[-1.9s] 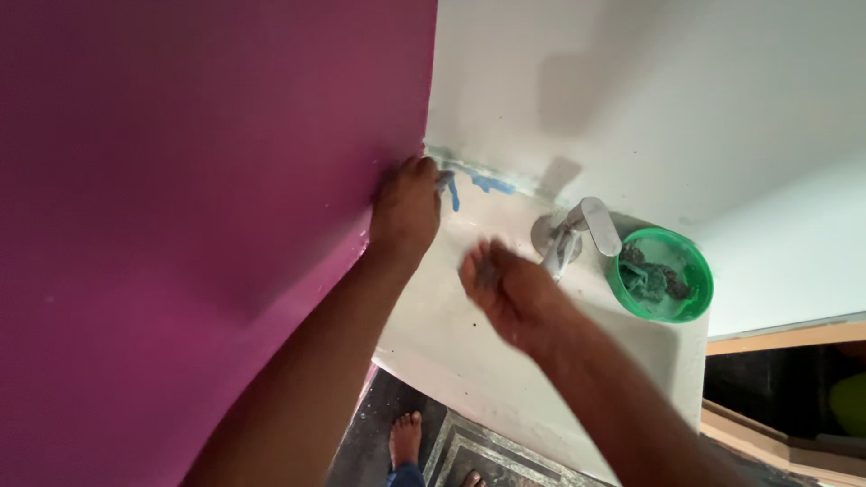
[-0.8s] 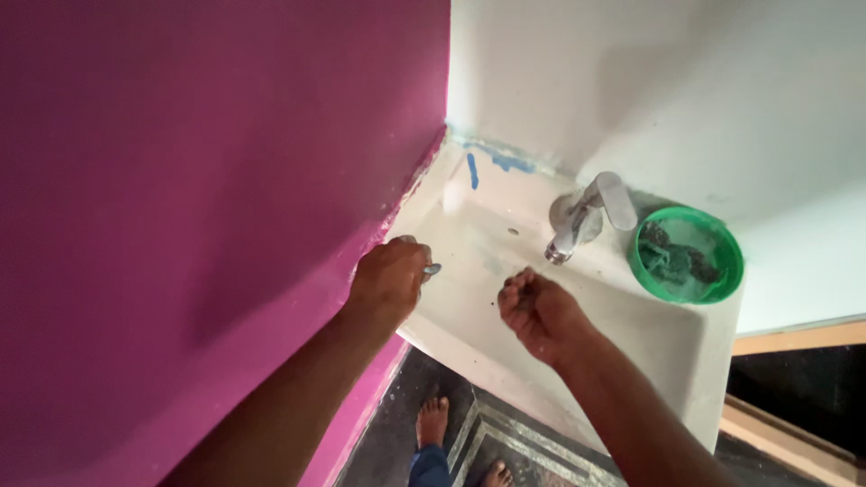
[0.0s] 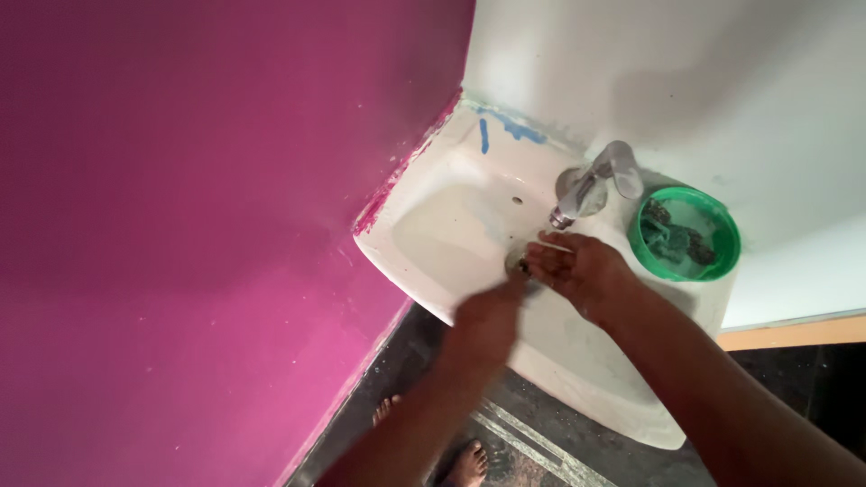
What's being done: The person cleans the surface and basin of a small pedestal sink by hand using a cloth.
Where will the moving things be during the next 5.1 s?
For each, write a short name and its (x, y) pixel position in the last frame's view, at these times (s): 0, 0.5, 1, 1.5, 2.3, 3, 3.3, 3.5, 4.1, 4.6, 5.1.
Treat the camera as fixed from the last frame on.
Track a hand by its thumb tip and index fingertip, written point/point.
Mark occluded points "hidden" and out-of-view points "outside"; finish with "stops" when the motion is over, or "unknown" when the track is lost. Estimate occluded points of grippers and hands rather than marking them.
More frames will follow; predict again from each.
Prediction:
blue-grey cloth: (450, 232) (471, 259) (627, 366) (486, 260) (681, 313) (737, 433) (574, 336) (503, 241) (555, 283) (637, 385) (582, 374)
left hand: (521, 282)/(525, 299) (466, 263)/(457, 252) (609, 366)/(598, 326) (488, 246)/(475, 230) (664, 331)/(678, 314) (703, 430)/(721, 434) (557, 330)/(582, 335) (498, 250)/(492, 239) (555, 291)/(547, 270) (631, 419)/(619, 389) (558, 338)/(556, 339)
right hand: (563, 237)/(542, 239) (568, 243)/(573, 253) (688, 284)/(656, 299) (572, 219)/(570, 223) (785, 305)/(740, 321) outside/(797, 321) (708, 302)/(667, 302) (615, 255)/(588, 254) (614, 278)/(622, 303) (707, 325)/(670, 352) (645, 276)/(610, 274)

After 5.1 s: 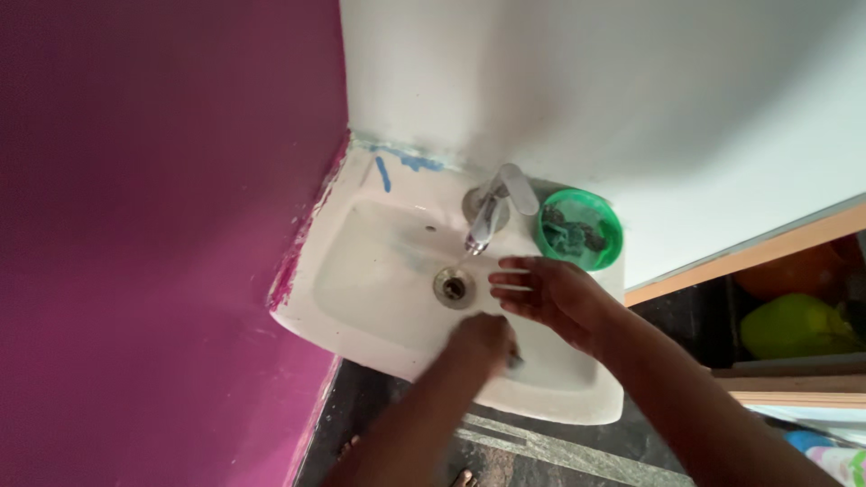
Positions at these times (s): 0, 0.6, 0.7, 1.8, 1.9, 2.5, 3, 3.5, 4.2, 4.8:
blue-grey cloth: (513, 356) (431, 316) (423, 300) (373, 275) (367, 263) (419, 172) (453, 160) (394, 212) (430, 222) (387, 228)
left hand: (483, 330)/(483, 331) (411, 321)/(424, 307) (410, 294)/(417, 286) (375, 286)/(366, 276) (367, 271)/(356, 261) (415, 187)/(406, 172) (440, 165)/(439, 171) (387, 222)/(385, 209) (423, 235)/(417, 221) (384, 243)/(375, 231)
right hand: (528, 261)/(501, 266) (469, 263)/(469, 273) (462, 263)/(460, 282) (450, 245)/(449, 249) (446, 247)/(446, 253) (467, 117)/(448, 138) (514, 152)/(483, 175) (461, 237)/(460, 241) (578, 135)/(547, 163) (488, 255)/(464, 261)

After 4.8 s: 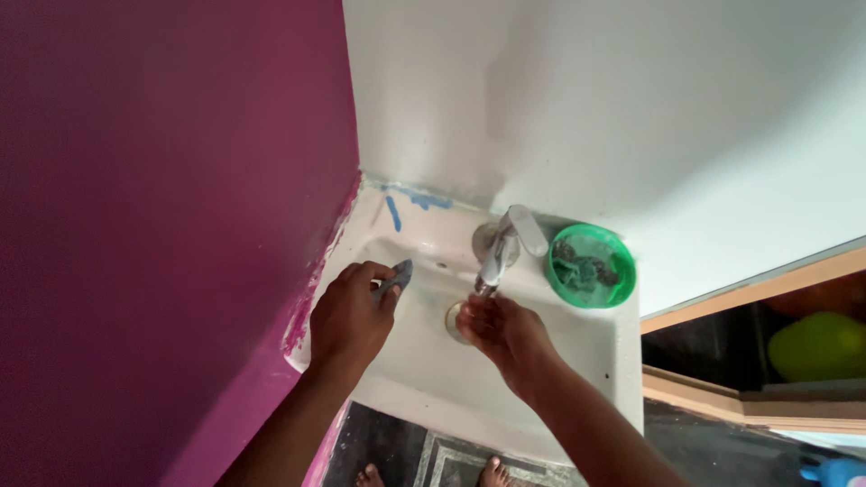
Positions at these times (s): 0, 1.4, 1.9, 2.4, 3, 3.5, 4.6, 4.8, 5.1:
blue-grey cloth: (398, 276) (492, 229) (448, 306) (415, 311) (442, 285) (488, 224) (360, 289) (369, 286) (398, 201)
left hand: (395, 291)/(387, 279) (481, 237)/(482, 225) (434, 306)/(441, 301) (413, 316)/(407, 306) (438, 292)/(431, 281) (482, 230)/(488, 221) (355, 301)/(349, 288) (365, 298)/(359, 286) (375, 209)/(380, 196)
right hand: (499, 298)/(475, 304) (583, 200)/(544, 224) (499, 297)/(476, 303) (480, 301)/(478, 314) (582, 159)/(546, 190) (606, 232)/(572, 250) (441, 269)/(433, 284) (401, 189)/(374, 209) (426, 219)/(404, 224)

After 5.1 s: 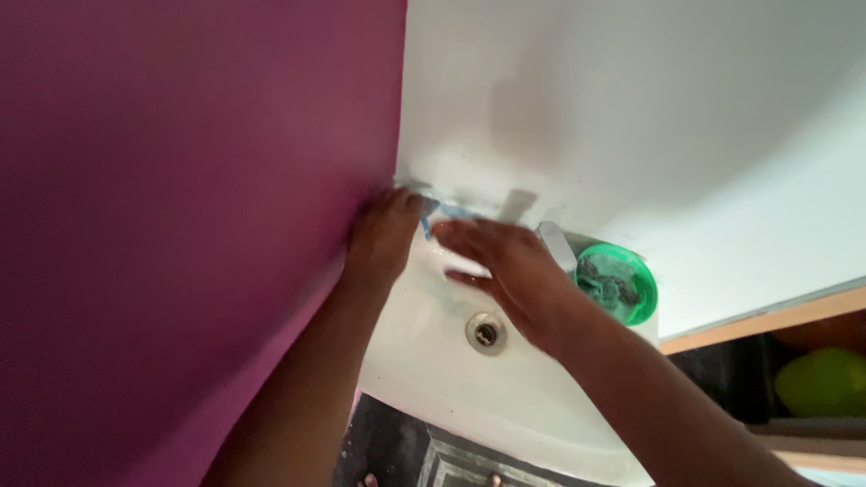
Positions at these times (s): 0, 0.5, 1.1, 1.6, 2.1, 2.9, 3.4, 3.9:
blue-grey cloth: (428, 207) (441, 258) (454, 307) (469, 353) (395, 263) (445, 369) (408, 337) (527, 417)
left hand: (405, 213)/(411, 200) (391, 272)/(400, 265) (443, 319)/(446, 318) (443, 357)/(449, 353) (374, 273)/(376, 265) (451, 369)/(426, 369) (386, 358)/(385, 356) (519, 416)/(514, 409)
right hand: (466, 222)/(440, 227) (549, 351)/(523, 353) (557, 353)/(531, 356) (516, 297)/(494, 298) (453, 287)/(451, 298) (504, 303)/(487, 295) (488, 291)/(493, 297) (590, 322)/(593, 348)

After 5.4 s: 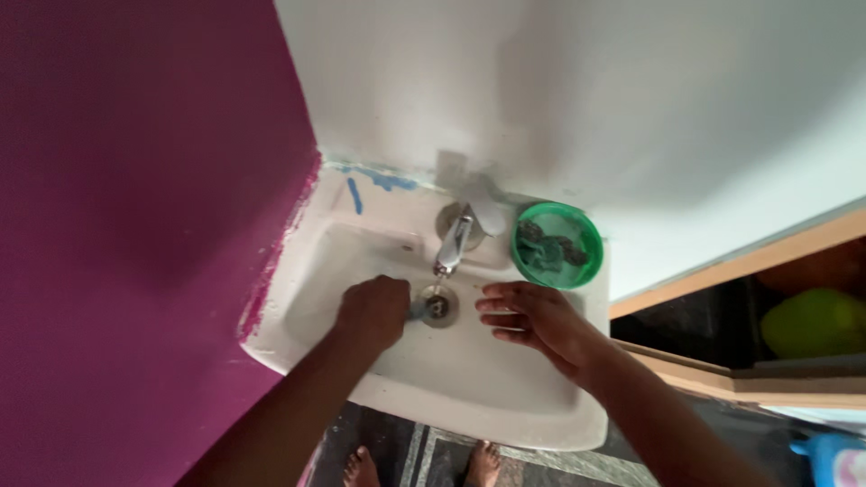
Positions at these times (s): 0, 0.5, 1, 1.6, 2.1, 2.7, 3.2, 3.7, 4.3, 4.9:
blue-grey cloth: (418, 310) (322, 283) (336, 235) (457, 187) (363, 218) (333, 211) (323, 278) (325, 196) (398, 276) (391, 280)
left hand: (392, 311)/(395, 307) (318, 298)/(309, 289) (331, 257)/(317, 245) (432, 207)/(443, 194) (346, 235)/(353, 225) (312, 233)/(315, 220) (303, 291)/(305, 276) (309, 219)/(306, 204) (373, 276)/(377, 278) (369, 287)/(373, 289)
right hand: (507, 289)/(486, 295) (441, 254)/(436, 259) (428, 181)/(402, 195) (493, 189)/(458, 210) (437, 274)/(419, 281) (445, 270)/(421, 266) (413, 279)/(413, 287) (321, 169)/(305, 184) (471, 291)/(446, 304) (458, 305)/(436, 311)

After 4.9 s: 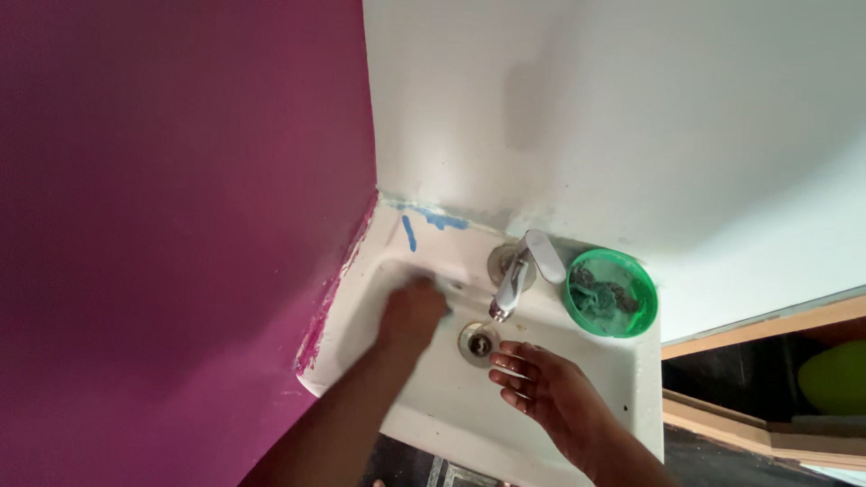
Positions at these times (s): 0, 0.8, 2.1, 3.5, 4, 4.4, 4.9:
blue-grey cloth: (444, 308) (411, 299) (437, 334) (389, 335) (406, 343) (505, 342) (581, 249)
green plastic bowl with scrubbers: (610, 292) (610, 292) (610, 292) (403, 194) (403, 206) stops
left hand: (422, 315)/(425, 316) (398, 314)/(399, 300) (444, 342)/(424, 337) (389, 346)/(378, 336) (416, 351)/(397, 342) (504, 364)/(489, 344) (578, 266)/(579, 260)
right hand: (526, 344)/(501, 348) (492, 286)/(483, 291) (507, 294)/(493, 293) (415, 239)/(400, 224) (503, 280)/(495, 273) (576, 271)/(570, 288) (656, 222)/(620, 241)

